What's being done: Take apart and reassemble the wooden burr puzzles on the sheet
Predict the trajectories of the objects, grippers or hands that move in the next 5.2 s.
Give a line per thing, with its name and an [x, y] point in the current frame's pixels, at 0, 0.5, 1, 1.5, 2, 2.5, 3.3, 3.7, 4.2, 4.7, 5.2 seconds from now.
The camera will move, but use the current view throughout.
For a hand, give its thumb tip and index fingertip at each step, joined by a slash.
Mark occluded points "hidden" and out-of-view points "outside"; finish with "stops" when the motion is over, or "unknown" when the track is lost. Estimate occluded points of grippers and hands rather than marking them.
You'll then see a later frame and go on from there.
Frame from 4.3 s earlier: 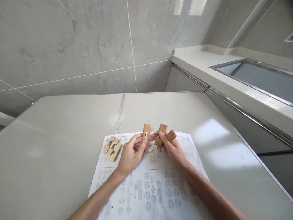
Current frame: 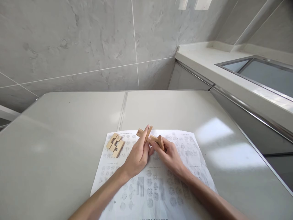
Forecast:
dark wooden burr puzzle: [150, 136] [149, 136] [146, 135] [149, 139] [151, 140] [155, 142] [156, 145] [155, 147] [152, 147] [151, 143] [150, 142]
left hand: [149, 142]/[149, 125] [147, 141]/[148, 125] [146, 137]/[145, 124] [147, 141]/[150, 129] [148, 142]/[152, 130] [150, 146]/[155, 134] [150, 150]/[154, 139] [153, 153]/[153, 139] [154, 151]/[154, 133] [148, 143]/[152, 133] [156, 164]/[154, 131]
right hand: [151, 142]/[164, 150] [151, 141]/[164, 152] [160, 135]/[163, 146] [169, 127]/[167, 139] [167, 129]/[169, 140] [167, 130]/[170, 143] [163, 134]/[170, 150] [159, 137]/[167, 153] [154, 140]/[161, 153] [156, 143]/[160, 154] [156, 143]/[159, 155]

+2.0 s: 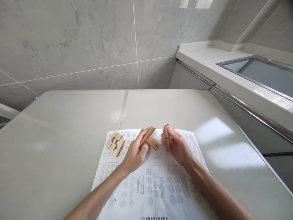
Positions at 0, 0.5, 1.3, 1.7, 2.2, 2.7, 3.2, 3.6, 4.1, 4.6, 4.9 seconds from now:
dark wooden burr puzzle: [151, 139] [155, 140] [156, 144] [155, 146] [153, 146] [151, 142] [151, 141] [151, 142] [165, 125] [180, 124] [185, 124]
left hand: [149, 140]/[152, 129] [150, 145]/[155, 133] [150, 149]/[154, 137] [154, 152]/[153, 137] [154, 150]/[155, 132] [149, 142]/[153, 132] [157, 162]/[154, 130] [155, 162]/[155, 130] [149, 137]/[152, 128] [150, 135]/[153, 133] [151, 136]/[154, 134]
right hand: [167, 128]/[169, 138] [168, 129]/[171, 141] [163, 133]/[170, 149] [160, 136]/[167, 152] [155, 139]/[162, 151] [156, 142]/[160, 153] [156, 142]/[159, 154] [157, 147]/[161, 160] [163, 133]/[160, 139] [172, 124]/[169, 127] [177, 122]/[175, 127]

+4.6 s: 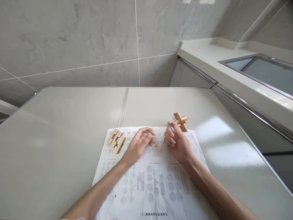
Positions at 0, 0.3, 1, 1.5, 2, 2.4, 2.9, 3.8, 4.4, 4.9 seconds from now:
dark wooden burr puzzle: [180, 122] [186, 122] [190, 123] stops
light wooden burr puzzle: [116, 141] [116, 141] [116, 141] [116, 141] [116, 141] [116, 141] [118, 143] [154, 144] [150, 145] [149, 140]
left hand: [151, 133]/[153, 131] [152, 133]/[154, 132] [153, 134]/[155, 134] [159, 142]/[160, 142] [153, 146]/[156, 144] [128, 158]/[130, 131] [129, 154]/[125, 137] [158, 161]/[154, 134] [153, 162]/[148, 136] [150, 147]/[142, 128]
right hand: [173, 122]/[170, 124] [178, 120]/[175, 125] [174, 123]/[174, 129] [160, 131]/[162, 138] [156, 134]/[157, 140] [155, 136]/[157, 142] [154, 137]/[155, 143] [159, 132]/[160, 138] [150, 156]/[151, 140] [156, 145]/[156, 133]

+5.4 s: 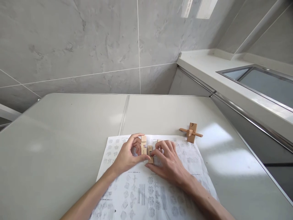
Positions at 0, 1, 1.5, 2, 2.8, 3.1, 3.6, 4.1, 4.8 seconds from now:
left hand: [153, 157]/[144, 137] [154, 163]/[148, 140] [155, 168]/[150, 144] [155, 166]/[150, 144] [153, 159]/[148, 140] [153, 158]/[147, 140] [153, 158]/[147, 140] [152, 157]/[147, 139] [154, 159]/[148, 140]
right hand: [149, 160]/[153, 158] [156, 152]/[153, 149] [156, 152]/[153, 149] [157, 151]/[154, 148] [159, 148]/[160, 146] [159, 150]/[158, 146] [160, 147]/[157, 148] [160, 145]/[157, 147] [157, 151]/[157, 148]

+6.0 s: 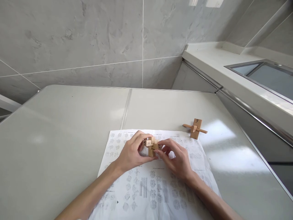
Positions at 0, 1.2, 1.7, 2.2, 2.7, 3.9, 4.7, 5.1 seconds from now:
light wooden burr puzzle: [152, 146] [151, 146] [152, 149] [145, 140] [161, 140] [180, 125] stops
left hand: [158, 157]/[154, 139] [159, 160]/[152, 141] [159, 166]/[155, 141] [153, 153]/[146, 132] [156, 152]/[150, 132] [151, 141]/[151, 144] [151, 143]/[149, 148] [151, 143]/[149, 148]
right hand: [158, 149]/[157, 146] [160, 147]/[157, 142] [159, 147]/[162, 159] [161, 143]/[159, 152] [166, 135]/[166, 148] [161, 139]/[162, 148] [152, 149]/[155, 157] [152, 150]/[155, 157]

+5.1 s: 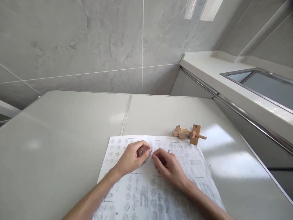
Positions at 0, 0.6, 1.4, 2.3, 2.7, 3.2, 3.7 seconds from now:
left hand: [152, 149]/[150, 154] [151, 147]/[148, 154] [150, 146]/[144, 156] [150, 146]/[145, 162] stops
right hand: [153, 156]/[156, 164] [154, 156]/[156, 163] [154, 156]/[156, 162] [191, 132]/[189, 149] [197, 130]/[195, 146] [195, 130]/[194, 141] [179, 136]/[180, 152]

